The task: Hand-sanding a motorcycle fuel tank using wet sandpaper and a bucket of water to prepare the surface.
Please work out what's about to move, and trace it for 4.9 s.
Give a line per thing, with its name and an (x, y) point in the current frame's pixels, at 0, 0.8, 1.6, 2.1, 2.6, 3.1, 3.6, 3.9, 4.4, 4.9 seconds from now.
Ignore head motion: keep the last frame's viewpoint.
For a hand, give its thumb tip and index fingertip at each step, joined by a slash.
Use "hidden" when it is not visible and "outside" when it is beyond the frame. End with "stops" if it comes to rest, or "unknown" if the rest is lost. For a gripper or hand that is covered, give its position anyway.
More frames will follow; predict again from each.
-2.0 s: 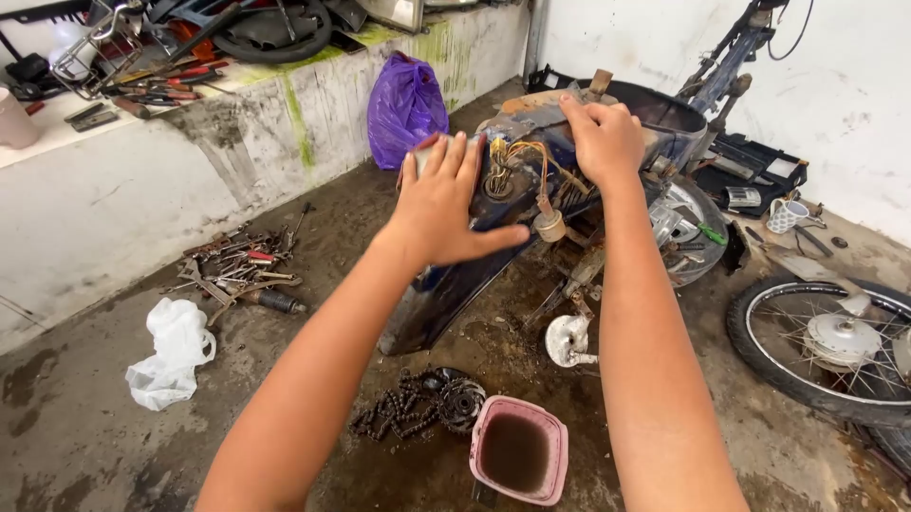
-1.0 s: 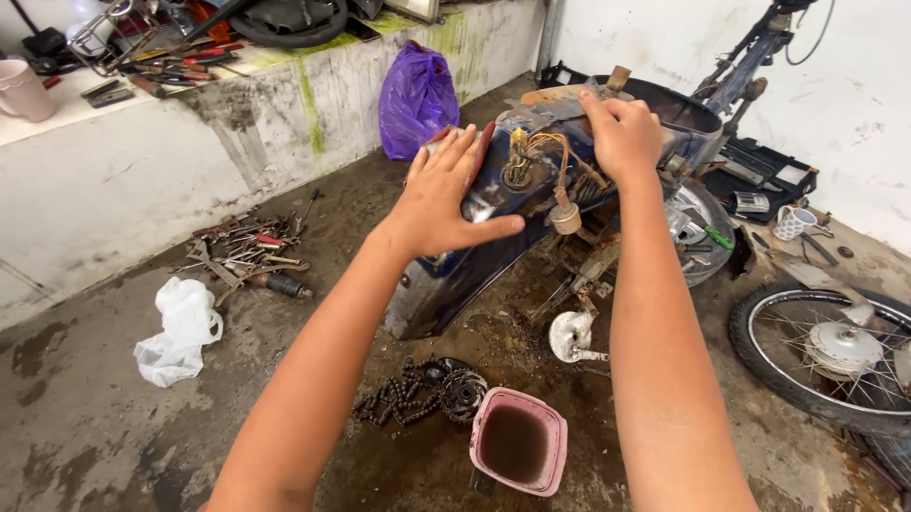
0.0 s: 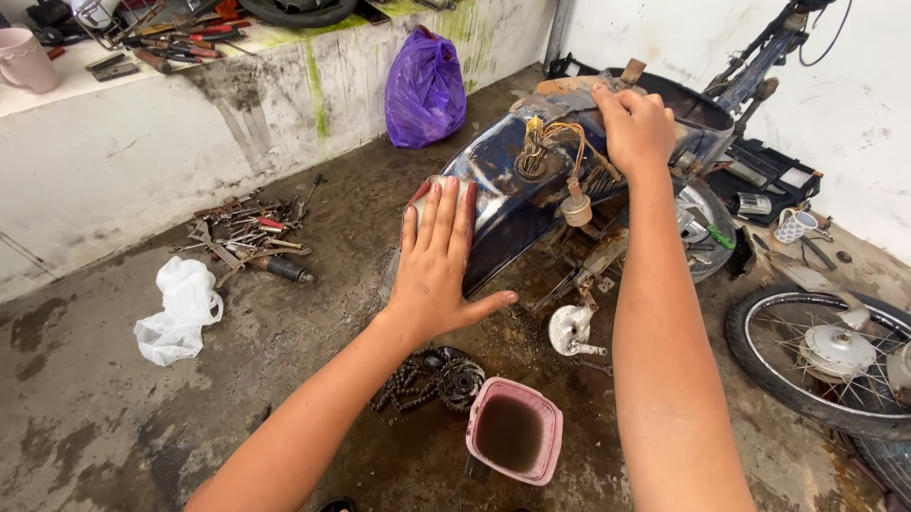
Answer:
red and grey sandpaper pad: (441, 205) (449, 151) (467, 122) (426, 188) (487, 110) (494, 102) (465, 151) (484, 125) (472, 123) (446, 160)
left hand: (518, 296)/(464, 192) (545, 241)/(483, 140) (559, 176)/(504, 111) (498, 278)/(452, 170) (563, 170)/(524, 102) (564, 162)/(538, 100) (524, 259)/(508, 154) (556, 218)/(526, 125) (547, 225)/(519, 117) (504, 259)/(483, 151)
right hand: (599, 83)/(595, 114) (587, 85)/(601, 108) (597, 73)/(598, 108) (599, 78)/(601, 109) (598, 79)/(600, 114) (595, 80)/(601, 107) (603, 83)/(605, 105) (606, 83)/(607, 116) (576, 318)/(560, 325) (505, 417)/(498, 422)

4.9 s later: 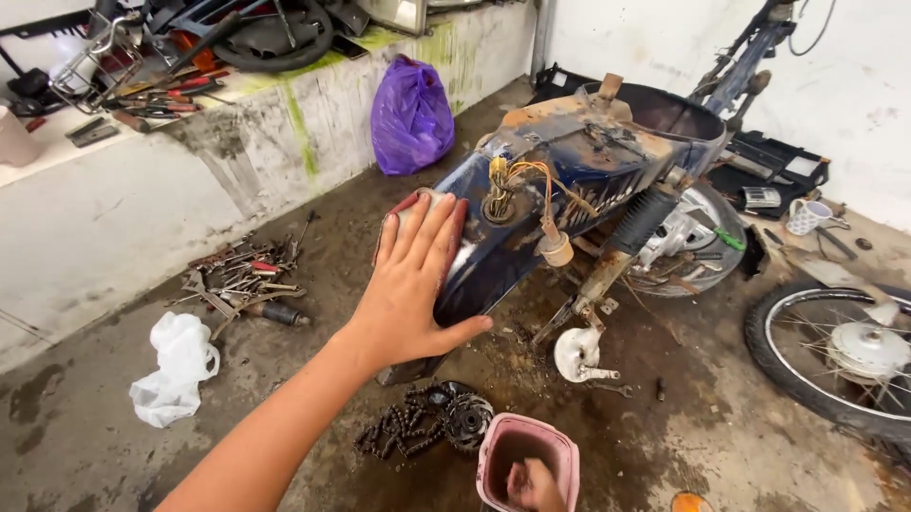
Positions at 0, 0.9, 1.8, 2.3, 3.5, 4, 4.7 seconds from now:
red and grey sandpaper pad: (420, 220) (425, 202) (442, 201) (449, 184) (451, 168) (438, 217) (456, 182)
left hand: (493, 319)/(459, 206) (506, 287)/(472, 186) (537, 299)/(488, 190) (541, 297)/(495, 175) (557, 233)/(494, 153) (522, 330)/(478, 209) (544, 285)/(493, 176)
right hand: (523, 454)/(516, 460) (471, 61)/(483, 119) (562, 109)/(570, 113) (553, 114)/(569, 125) (557, 104)/(571, 134) (557, 104)/(571, 122) (553, 98)/(572, 117)

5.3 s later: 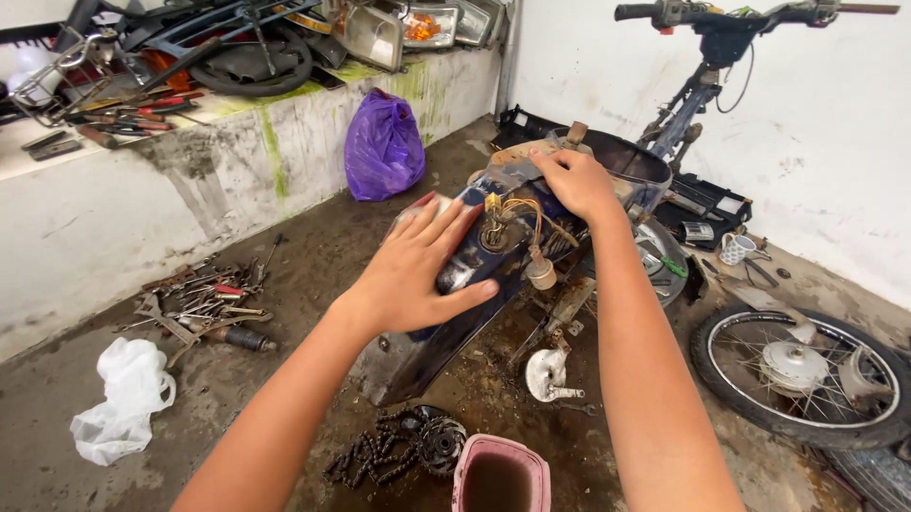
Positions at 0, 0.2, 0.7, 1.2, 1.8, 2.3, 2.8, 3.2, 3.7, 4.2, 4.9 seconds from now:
red and grey sandpaper pad: (438, 213) (438, 199) (440, 202) (437, 229) (441, 232) (444, 229) (453, 199) (446, 219) (443, 233) (448, 238) (444, 216)
left hand: (499, 297)/(471, 210) (505, 270)/(469, 190) (499, 252)/(459, 192) (500, 300)/(463, 216) (519, 329)/(468, 228) (521, 333)/(471, 227) (531, 274)/(484, 186) (521, 310)/(480, 208) (535, 324)/(468, 218) (551, 321)/(472, 220) (527, 301)/(469, 208)
right hand: (531, 146)/(541, 165) (526, 145)/(535, 169) (527, 142)/(537, 165) (523, 144)/(539, 163) (533, 135)/(546, 171) (545, 135)/(547, 172) (547, 129)/(567, 182) (534, 138)/(569, 182) (543, 134)/(573, 181) (546, 134)/(575, 181) (543, 139)/(545, 176)

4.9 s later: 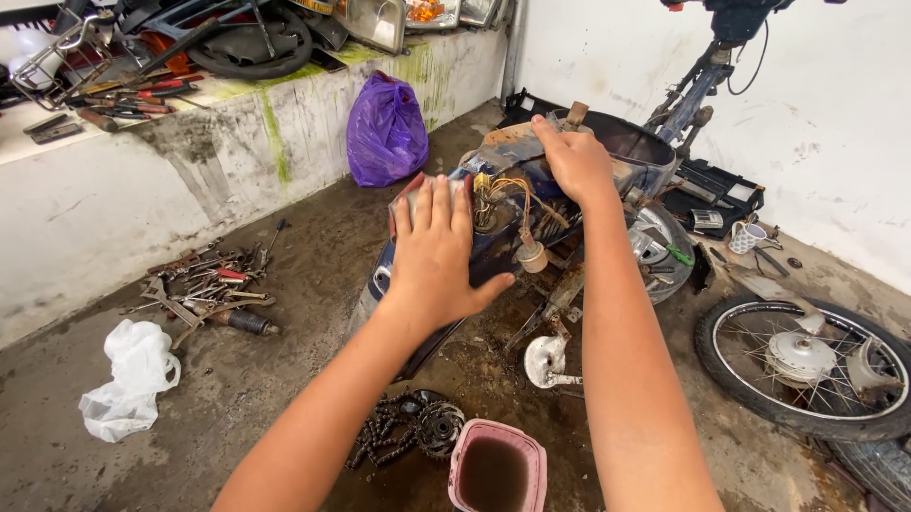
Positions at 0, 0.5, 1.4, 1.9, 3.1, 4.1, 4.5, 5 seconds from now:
red and grey sandpaper pad: (431, 199) (425, 206) (433, 245) (427, 176) (424, 194) (409, 234) (422, 192) (424, 238)
left hand: (515, 286)/(458, 191) (523, 298)/(453, 196) (490, 332)/(464, 237) (517, 253)/(456, 160) (512, 294)/(460, 180) (496, 347)/(445, 223) (506, 256)/(457, 179) (512, 354)/(454, 231)
right hand: (536, 121)/(541, 160) (531, 120)/(543, 148) (538, 122)/(540, 154) (543, 117)/(542, 164) (541, 120)/(547, 144) (538, 122)/(553, 136) (535, 124)/(546, 147) (522, 137)/(543, 143)

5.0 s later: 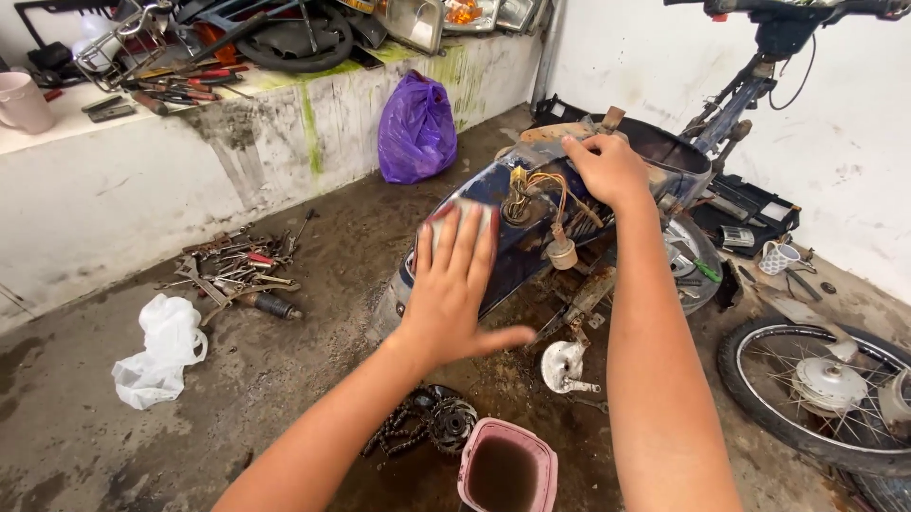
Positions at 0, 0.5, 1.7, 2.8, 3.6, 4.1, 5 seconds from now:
red and grey sandpaper pad: (460, 226) (454, 197) (464, 210) (426, 194) (438, 207) (434, 193) (437, 203)
left hand: (537, 345)/(490, 221) (528, 310)/(485, 194) (541, 324)/(497, 203) (514, 267)/(459, 177) (525, 316)/(469, 199) (506, 277)/(467, 179) (505, 298)/(467, 194)
right hand: (559, 135)/(578, 143) (570, 130)/(576, 153) (565, 130)/(577, 147) (558, 129)/(576, 149) (562, 130)/(579, 154) (568, 125)/(573, 156) (567, 127)/(579, 170)

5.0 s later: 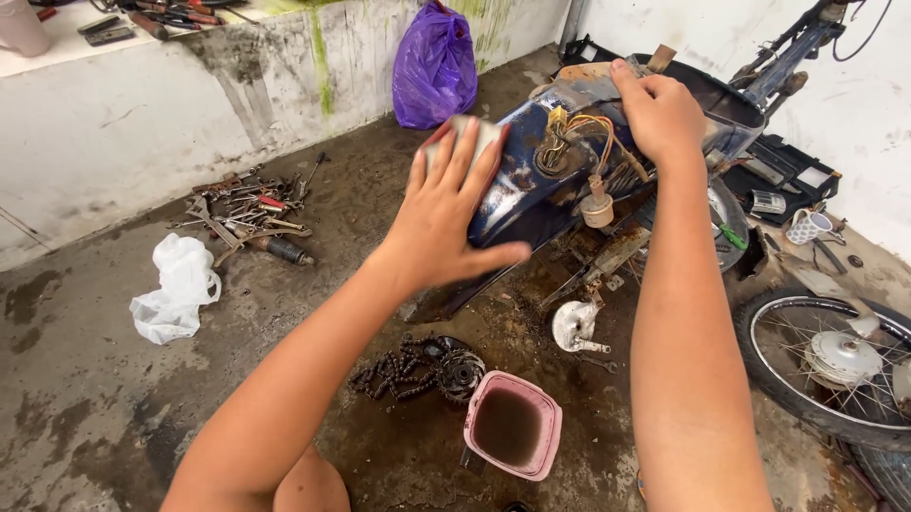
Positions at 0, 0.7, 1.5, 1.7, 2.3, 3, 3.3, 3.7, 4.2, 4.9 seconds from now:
red and grey sandpaper pad: (463, 144) (458, 167) (471, 133) (455, 185) (463, 142) (447, 163) (453, 133) (453, 142) (481, 125) (475, 144)
left hand: (531, 253)/(497, 134) (515, 289)/(483, 165) (532, 228)/(507, 125) (514, 282)/(486, 184) (533, 231)/(504, 134) (512, 270)/(480, 161) (516, 202)/(493, 114) (533, 247)/(494, 131) (562, 224)/(529, 128) (536, 258)/(508, 145)
right hand: (614, 60)/(621, 114) (625, 56)/(646, 114) (634, 52)/(622, 92) (635, 56)/(620, 94) (632, 54)/(648, 112) (640, 53)/(622, 94) (634, 54)/(625, 107) (631, 50)/(621, 84) (627, 54)/(623, 85) (512, 403)/(496, 416)

